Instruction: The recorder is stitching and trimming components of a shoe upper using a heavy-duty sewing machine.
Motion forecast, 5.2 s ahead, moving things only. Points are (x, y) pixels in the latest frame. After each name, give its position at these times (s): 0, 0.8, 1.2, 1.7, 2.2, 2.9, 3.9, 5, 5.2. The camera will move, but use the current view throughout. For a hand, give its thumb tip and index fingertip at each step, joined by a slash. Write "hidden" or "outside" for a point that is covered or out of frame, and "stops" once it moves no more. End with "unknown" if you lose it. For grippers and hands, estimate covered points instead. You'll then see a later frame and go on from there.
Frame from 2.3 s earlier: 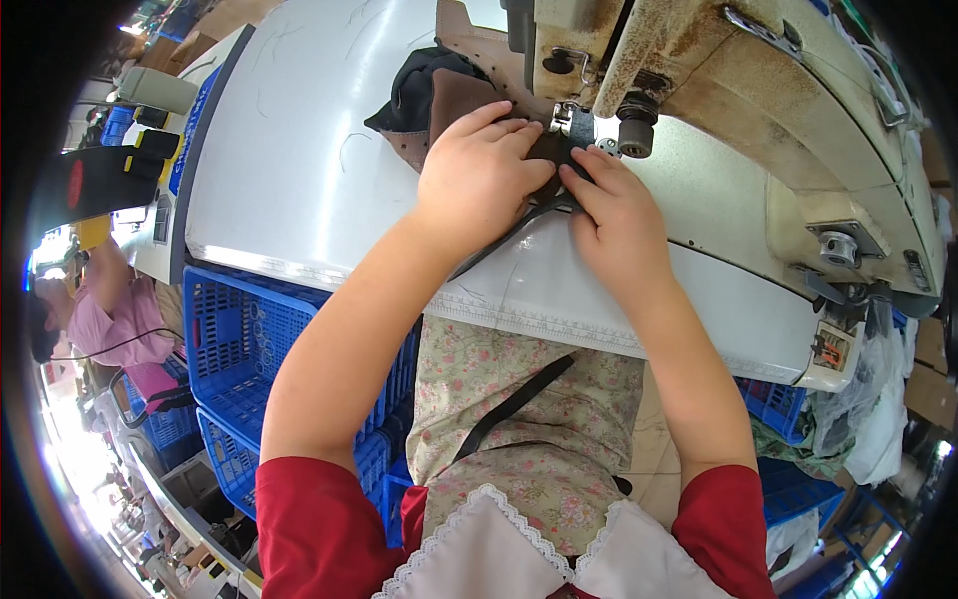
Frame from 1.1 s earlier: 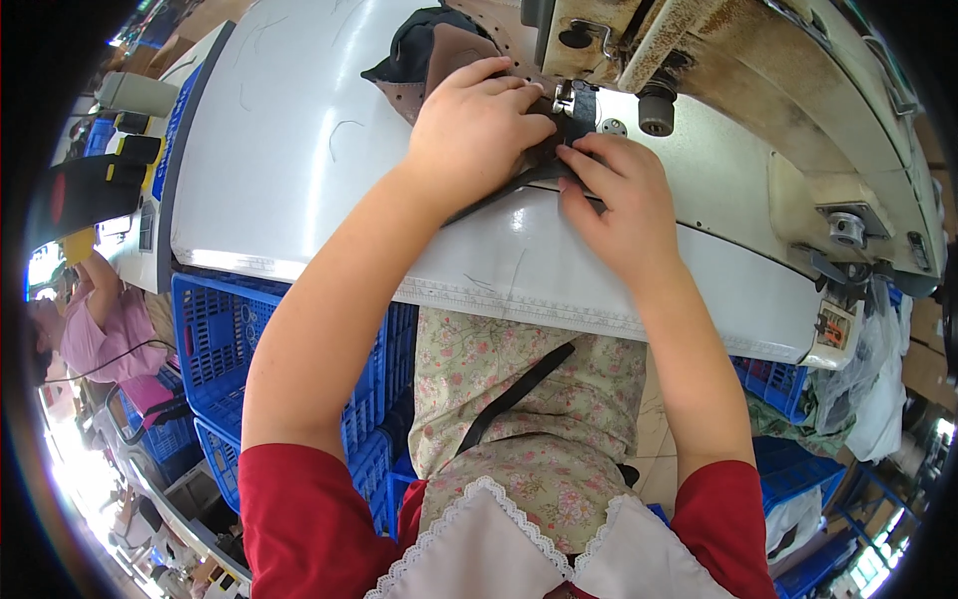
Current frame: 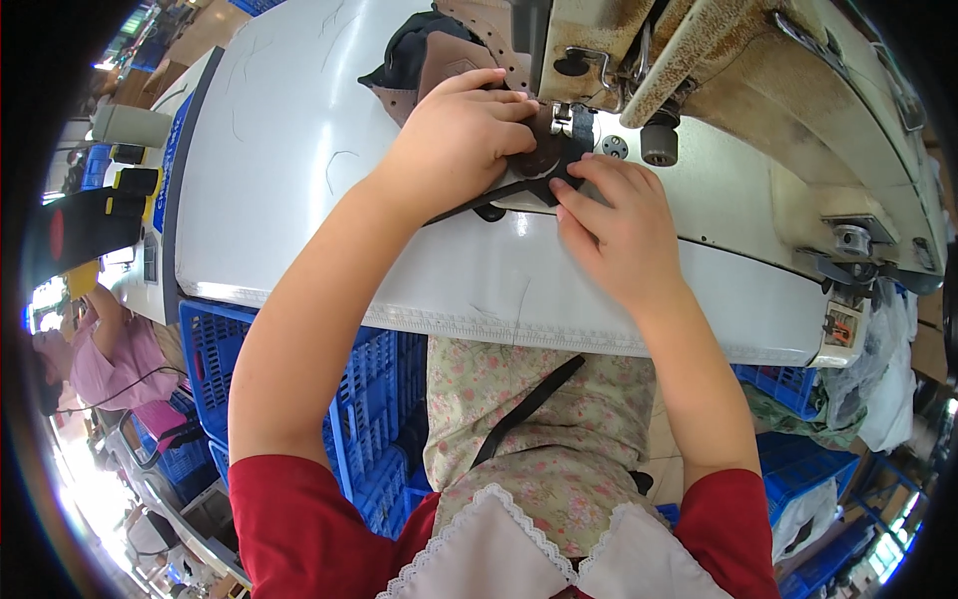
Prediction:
left hand: (496, 152)/(525, 143) (498, 142)/(528, 130) (499, 135)/(524, 128) (498, 137)/(531, 121) (507, 144)/(527, 122) (515, 142)/(539, 115) (448, 171)/(473, 124) (441, 177)/(476, 153) (452, 182)/(483, 162)
right hand: (569, 211)/(563, 188) (561, 204)/(564, 176) (563, 201)/(567, 168) (553, 205)/(559, 172) (560, 195)/(568, 158) (563, 191)/(569, 161) (563, 196)/(560, 164) (558, 185)/(557, 159) (563, 183)/(562, 158)

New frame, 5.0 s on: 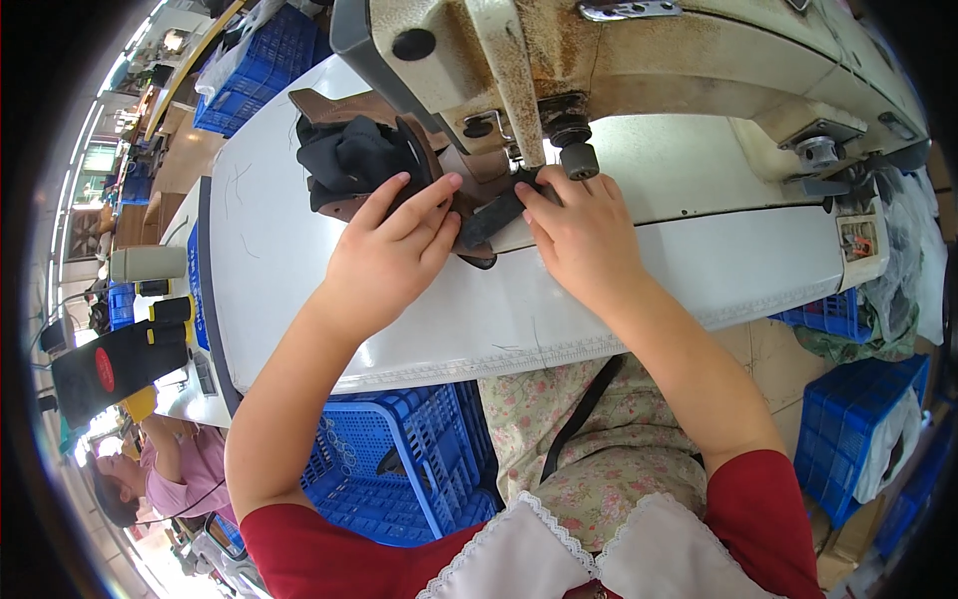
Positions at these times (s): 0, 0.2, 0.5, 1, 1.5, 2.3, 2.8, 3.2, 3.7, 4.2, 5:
brown leather shoe upper with black lining: (401, 156) (401, 157) (398, 165) (399, 180) (406, 175) (385, 155) (393, 160) (381, 153) (382, 148) (385, 165) (405, 212)
left hand: (429, 246)/(449, 216) (439, 249)/(457, 222) (442, 248)/(460, 218) (454, 260)/(477, 224) (445, 239)/(465, 215) (437, 230)/(458, 200) (387, 211)/(412, 173) (391, 247)/(454, 200) (416, 212)/(454, 184) (417, 245)/(447, 202) (440, 283)/(456, 242)
right hand: (533, 216)/(523, 193) (536, 212)/(527, 191) (539, 214)/(533, 190) (532, 228)/(519, 205) (532, 225)/(520, 204) (500, 244)/(493, 229) (498, 226)/(489, 219) (483, 231)/(481, 226) (476, 244)/(475, 242) (511, 276)/(500, 257) (545, 248)/(532, 220)

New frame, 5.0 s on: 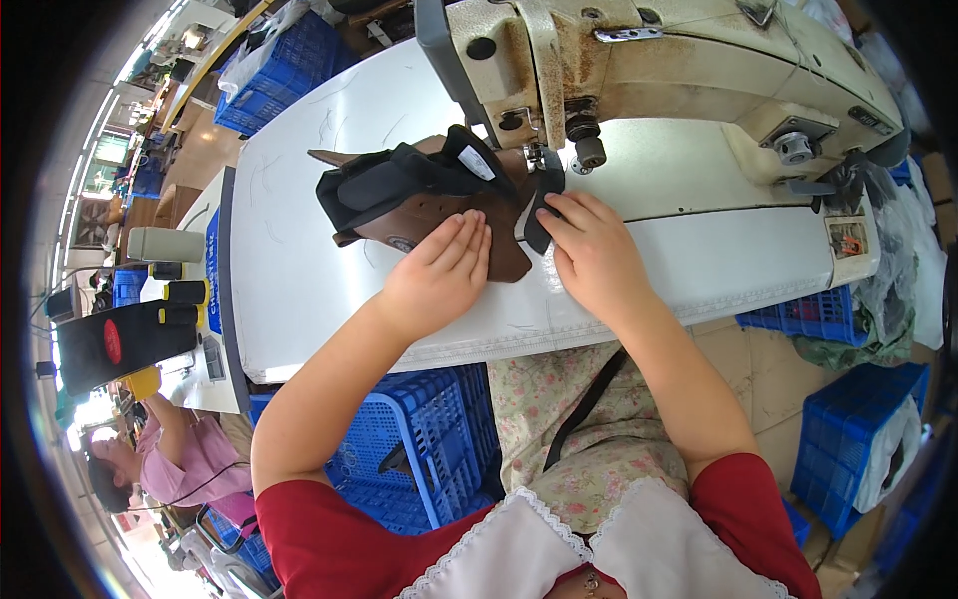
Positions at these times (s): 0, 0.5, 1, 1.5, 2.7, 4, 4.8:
left hand: (462, 268)/(480, 231) (465, 264)/(481, 229) (475, 264)/(484, 227) (487, 258)/(500, 223) (501, 248)/(508, 215) (454, 76)/(436, 62) (351, 72)/(374, 85)
right hand: (559, 241)/(547, 215) (558, 240)/(548, 212) (564, 237)/(550, 205) (566, 223)/(552, 192) (568, 208)/(552, 181) (608, 242)/(599, 231) (601, 247)/(592, 234)

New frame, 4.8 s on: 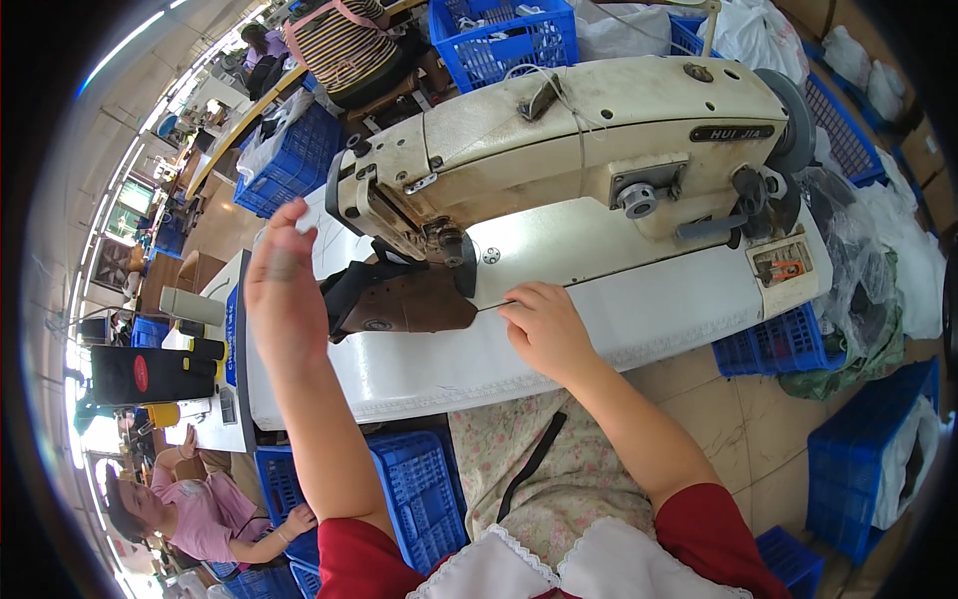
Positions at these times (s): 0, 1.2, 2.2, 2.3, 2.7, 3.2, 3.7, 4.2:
orange-handled thread snips: (781, 268) (781, 268) (781, 268) (781, 268) (771, 269) (594, 430) (540, 444) (774, 265)
left hand: (299, 228)/(314, 232) (529, 456)/(521, 456) (563, 463)/(561, 464) (556, 461)/(556, 464) (519, 458)/(521, 463) (491, 441)/(497, 456) (490, 442)/(497, 457) (482, 431)/(490, 445)
right hand: (517, 323)/(507, 313) (440, 248)/(447, 282) (481, 285)/(488, 304) (541, 294)/(544, 296) (778, 268)/(777, 260) (605, 428)/(602, 410) (560, 442)/(558, 431) (771, 263)/(775, 253)

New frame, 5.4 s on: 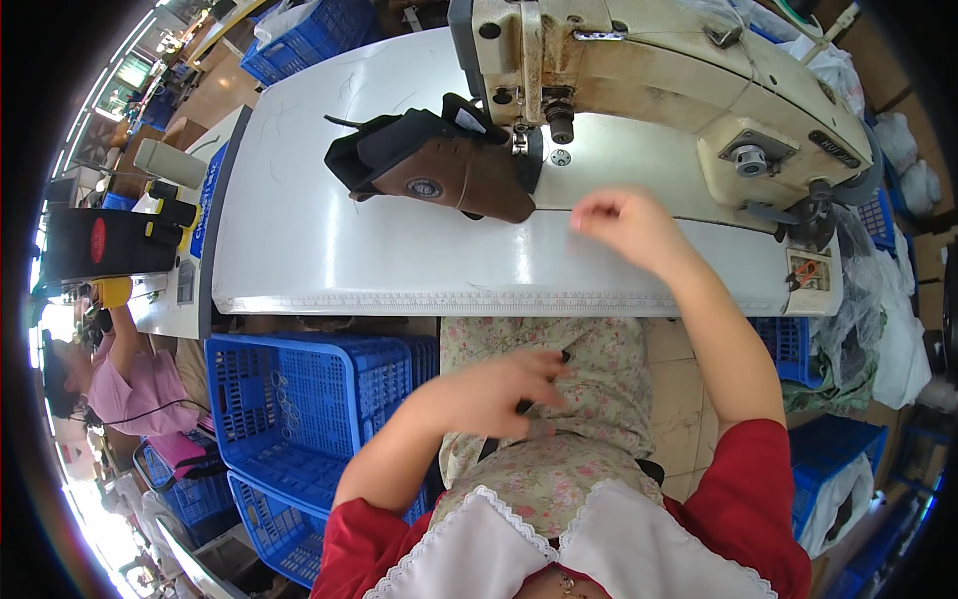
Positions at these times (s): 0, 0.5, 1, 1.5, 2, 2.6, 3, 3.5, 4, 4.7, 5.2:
left hand: (546, 414)/(564, 401) (512, 211)/(518, 194) (520, 212)/(515, 204) (509, 218)/(522, 196) (526, 187)/(520, 165) (524, 170)/(512, 153) (518, 169)/(506, 150) (530, 262)/(529, 244) (524, 322)/(534, 319) (530, 244)/(526, 226) (500, 230)/(513, 196)
right hand: (574, 224)/(576, 225) (532, 143)/(536, 152) (536, 142)/(539, 141) (535, 138)/(537, 139) (526, 137)/(534, 139) (523, 134)/(525, 132) (520, 136)/(519, 139) (569, 193)/(561, 178) (534, 264)/(498, 257) (546, 231)/(543, 227) (527, 161)/(532, 164)

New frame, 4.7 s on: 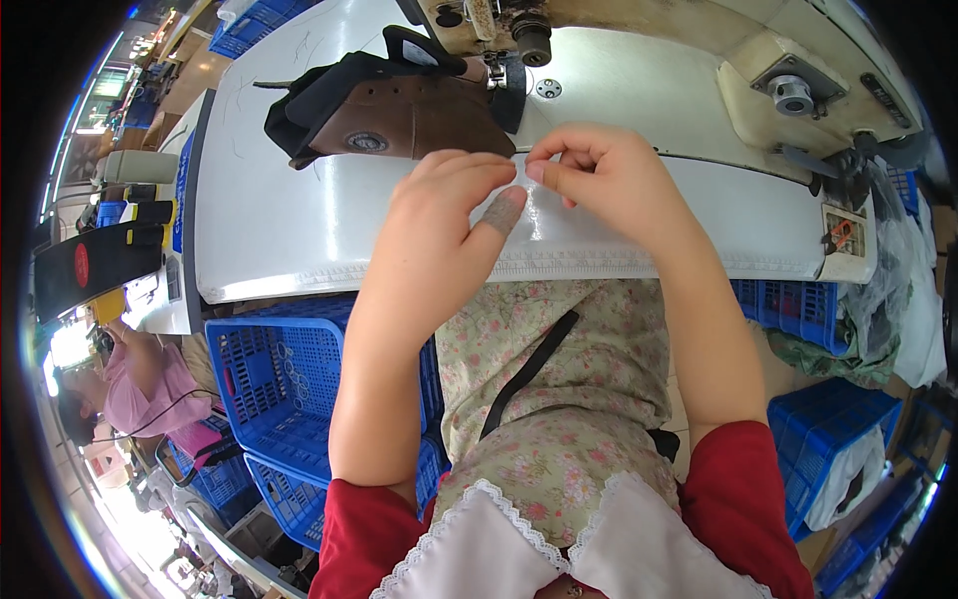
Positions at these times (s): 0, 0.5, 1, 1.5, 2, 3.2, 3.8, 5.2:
left hand: (511, 195)/(507, 173) (481, 178)/(494, 136) (489, 184)/(502, 145) unknown
right hand: (536, 176)/(532, 171) (511, 94)/(518, 97) (510, 93)/(518, 98) (511, 90)/(516, 96) (510, 93)/(519, 93) (512, 91)/(523, 92) (516, 89)/(519, 92) (501, 99)/(505, 92)

